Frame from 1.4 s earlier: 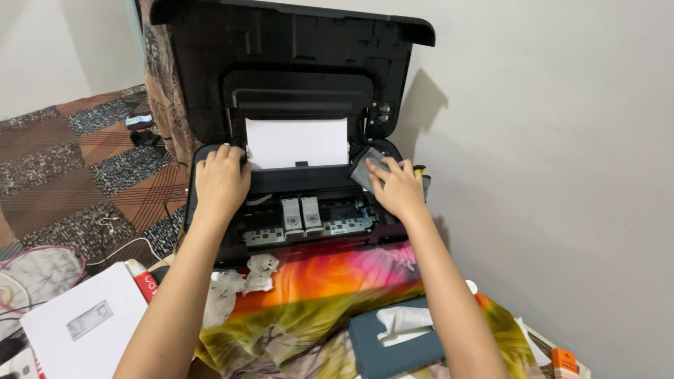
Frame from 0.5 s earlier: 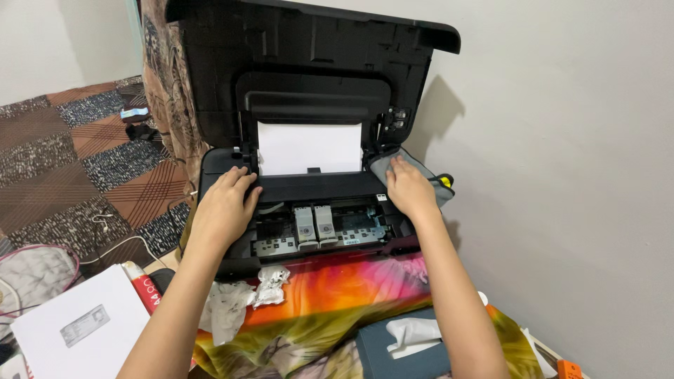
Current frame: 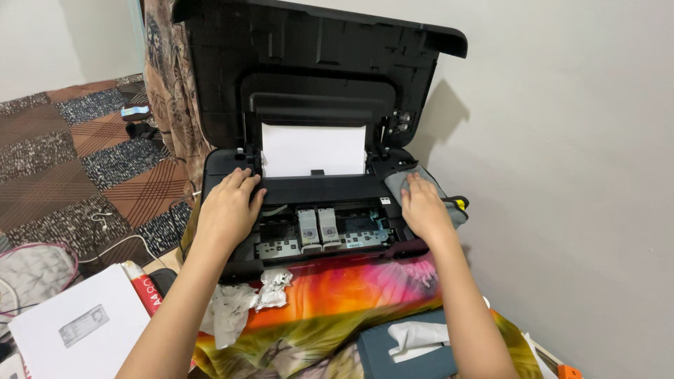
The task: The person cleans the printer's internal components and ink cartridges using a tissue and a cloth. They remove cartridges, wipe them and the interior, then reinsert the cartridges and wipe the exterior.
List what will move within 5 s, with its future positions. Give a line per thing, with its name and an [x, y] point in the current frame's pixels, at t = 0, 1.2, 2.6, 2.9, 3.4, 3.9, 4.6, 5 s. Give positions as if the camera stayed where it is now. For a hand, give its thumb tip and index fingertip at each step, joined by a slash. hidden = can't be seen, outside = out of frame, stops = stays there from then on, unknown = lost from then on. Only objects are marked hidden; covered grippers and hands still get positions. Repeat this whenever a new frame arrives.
grey and yellow microfiber cloth: [423, 196] [426, 232] [417, 230] [413, 227] [416, 226] [419, 227] [422, 224] [417, 231]
left hand: [261, 190]/[255, 177] [261, 191]/[255, 177] [405, 238]/[406, 228] [413, 246]/[405, 231] [412, 256]/[405, 225] [409, 253]/[401, 224] [417, 252]/[409, 222] [396, 250]/[401, 231]
right hand: [405, 190]/[411, 175] [426, 219]/[432, 212] [426, 236]/[421, 227] [425, 233]/[421, 227] [427, 236]/[420, 227] [419, 236]/[416, 226] [429, 234]/[424, 224] [417, 238]/[418, 230]

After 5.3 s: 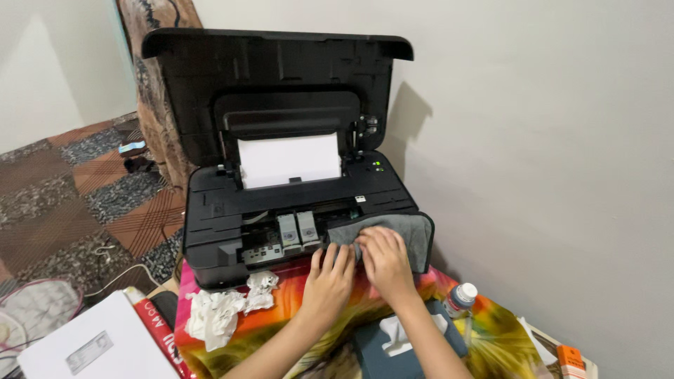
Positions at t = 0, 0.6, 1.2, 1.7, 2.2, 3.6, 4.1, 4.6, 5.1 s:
grey and yellow microfiber cloth: [383, 237] [375, 242] [374, 242] [330, 262] [270, 272] [286, 284] [375, 209] [248, 202] [207, 227]
left hand: [351, 270]/[351, 245] [338, 268]/[334, 246] [321, 279]/[321, 252] [200, 222]/[194, 209] [206, 226]/[199, 210] [210, 225]/[202, 207] [169, 230]/[161, 215] [147, 235]/[149, 219] [143, 242]/[145, 220]
right hand: [364, 246]/[362, 238] [344, 250]/[339, 240] [340, 254]/[340, 244] [295, 270]/[297, 261] [251, 281]/[246, 267] [288, 272]/[296, 256] [373, 192]/[371, 180] [261, 203]/[247, 196] [214, 242]/[202, 232]

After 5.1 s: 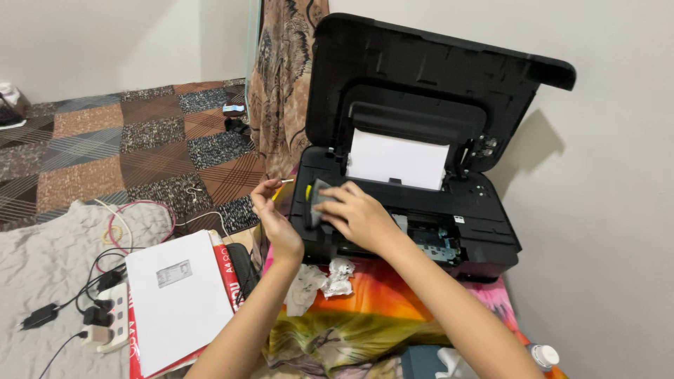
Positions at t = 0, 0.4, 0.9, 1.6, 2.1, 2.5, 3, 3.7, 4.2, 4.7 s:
grey and yellow microfiber cloth: [324, 204] [344, 227] [340, 228] [342, 228] [333, 230] [372, 234] [360, 259] [374, 251] [346, 244] [332, 246]
left hand: [268, 201]/[273, 182] [266, 203]/[272, 184] [267, 203]/[270, 185] [268, 201]/[271, 182] [256, 199]/[270, 183] [342, 217]/[337, 196] [354, 200]/[353, 183] [371, 188]/[367, 180] [283, 195]/[280, 187] [285, 199]/[274, 186]
right hand: [327, 220]/[320, 207] [323, 237]/[323, 225] [324, 235]/[325, 225] [323, 232]/[324, 223] [315, 232]/[313, 222] [399, 214]/[391, 203] [375, 242]/[406, 175] [400, 226]/[400, 189] [355, 221]/[348, 206] [327, 221]/[327, 206]

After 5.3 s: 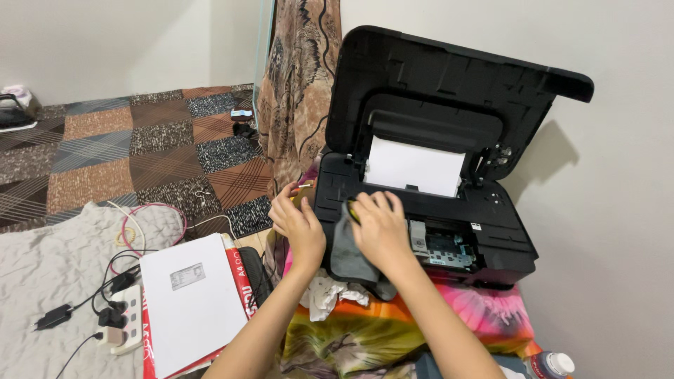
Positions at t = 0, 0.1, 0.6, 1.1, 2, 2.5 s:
grey and yellow microfiber cloth: [356, 246] [364, 250] [367, 248] [428, 267] [377, 252] [352, 260]
left hand: [305, 201]/[294, 185] [307, 201]/[294, 186] [306, 199]/[294, 182] [340, 196]/[336, 184] [318, 206]/[312, 197] [301, 208]/[293, 191]
right hand: [354, 221]/[354, 208] [361, 223]/[359, 210] [368, 219]/[367, 208] [462, 232]/[447, 215] [392, 205]/[392, 190] [336, 211]/[329, 205]

